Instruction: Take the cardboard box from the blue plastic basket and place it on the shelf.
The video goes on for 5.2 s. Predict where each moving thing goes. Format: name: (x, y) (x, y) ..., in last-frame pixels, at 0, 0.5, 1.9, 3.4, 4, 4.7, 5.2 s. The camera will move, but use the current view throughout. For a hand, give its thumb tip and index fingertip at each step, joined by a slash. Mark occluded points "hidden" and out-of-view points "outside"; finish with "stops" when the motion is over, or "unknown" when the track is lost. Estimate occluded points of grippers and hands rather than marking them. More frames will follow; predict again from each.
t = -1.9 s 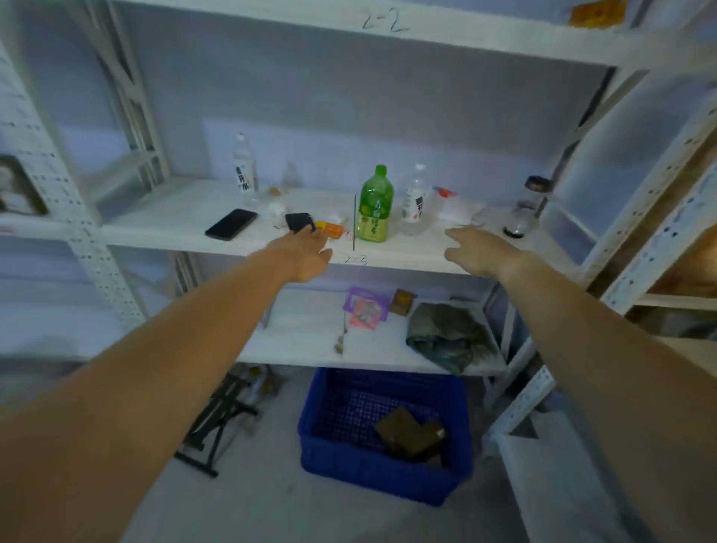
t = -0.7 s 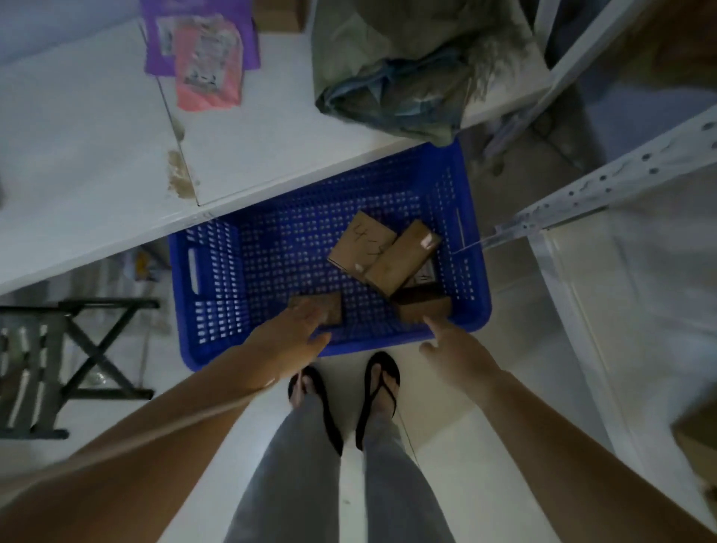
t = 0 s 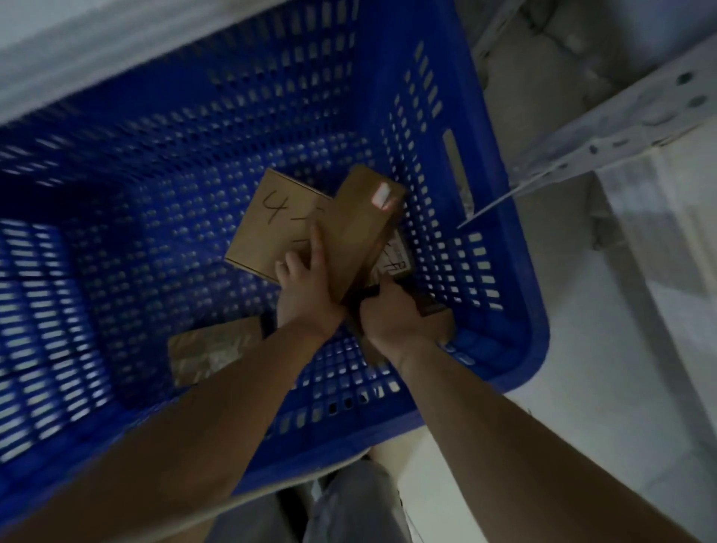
tall cardboard box with yellow sticker, marked 4-4: (356, 227) (242, 175) hidden hidden hidden hidden hidden
left hand: (350, 297)/(309, 221) (216, 287)/(237, 245) unknown
right hand: (370, 298)/(367, 275) (280, 273)/(299, 282) unknown

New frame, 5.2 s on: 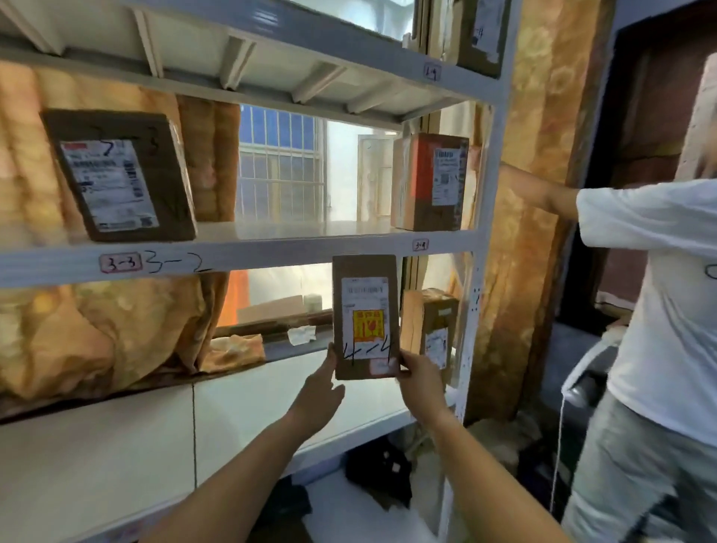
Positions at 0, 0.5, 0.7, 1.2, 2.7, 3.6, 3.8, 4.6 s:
tall cardboard box with yellow sticker, marked 4-4: (366, 317) (379, 345) (373, 355) (377, 363) (387, 355) stops
left hand: (343, 383)/(341, 336) (373, 377)/(366, 358) (369, 386)/(361, 370) (369, 403)/(364, 383) (67, 341)/(31, 296) unknown
right hand: (397, 364)/(382, 354) (403, 375)/(394, 365) (396, 388)/(387, 375) (402, 395)/(389, 379) (201, 302)/(187, 282) unknown

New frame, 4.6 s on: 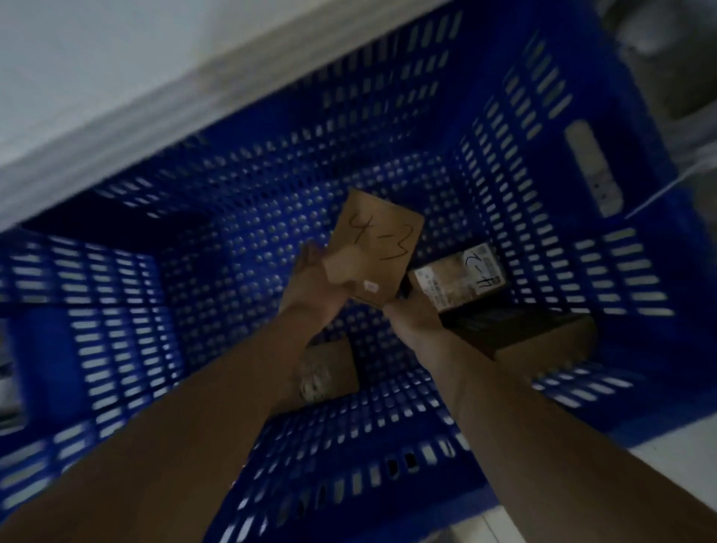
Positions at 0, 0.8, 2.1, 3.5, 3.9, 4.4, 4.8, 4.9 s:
plain cardboard box marked 4-3: (373, 246) (567, 158) hidden hidden hidden hidden hidden hidden
left hand: (358, 279)/(308, 238) (403, 371)/(301, 295) unknown
right hand: (384, 303)/(387, 294) outside unknown

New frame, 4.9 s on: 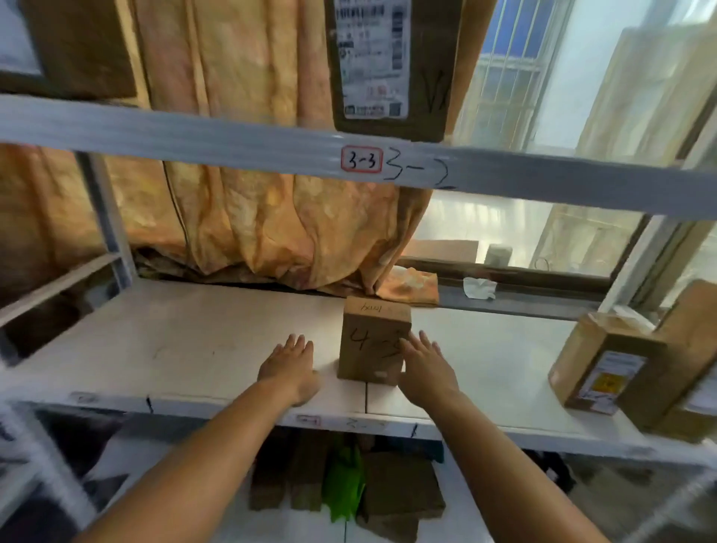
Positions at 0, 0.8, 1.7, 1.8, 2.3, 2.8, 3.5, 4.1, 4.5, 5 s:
right hand: (398, 369)/(394, 330) outside outside outside outside outside outside outside outside unknown

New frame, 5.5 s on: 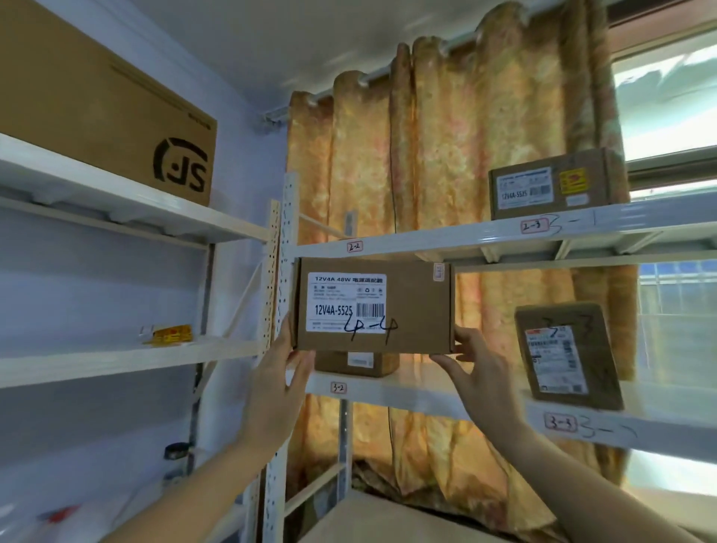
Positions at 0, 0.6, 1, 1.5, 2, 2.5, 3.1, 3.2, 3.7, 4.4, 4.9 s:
flat cardboard box with white 12V4A label: (374, 306) (458, 343) outside outside outside outside outside outside hidden hidden hidden
left hand: (314, 351)/(300, 310) (386, 370)/(374, 329) outside outside outside outside outside outside/(639, 495) (241, 413)/(227, 380) outside outside
right hand: (432, 354)/(442, 330) (530, 404)/(547, 380) outside outside outside outside outside outside (377, 407)/(372, 387) outside outside

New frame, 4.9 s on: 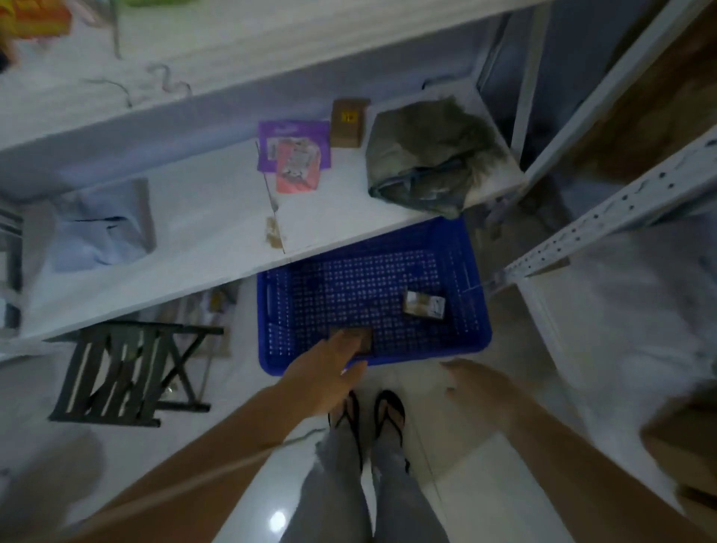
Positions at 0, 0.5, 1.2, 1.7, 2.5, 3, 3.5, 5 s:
small taped cardboard box with white label, marked 4-3: (353, 339) (353, 339) (357, 330) (380, 295) (425, 173) hidden hidden hidden
left hand: (365, 359)/(365, 331) (343, 325)/(340, 313) (337, 322)/(338, 326) (358, 294)/(355, 284) (378, 236)/(368, 218) unknown
right hand: (443, 386)/(438, 356) (389, 325)/(389, 328) (373, 314)/(376, 320) (406, 306)/(412, 294) (430, 226)/(422, 206) unknown

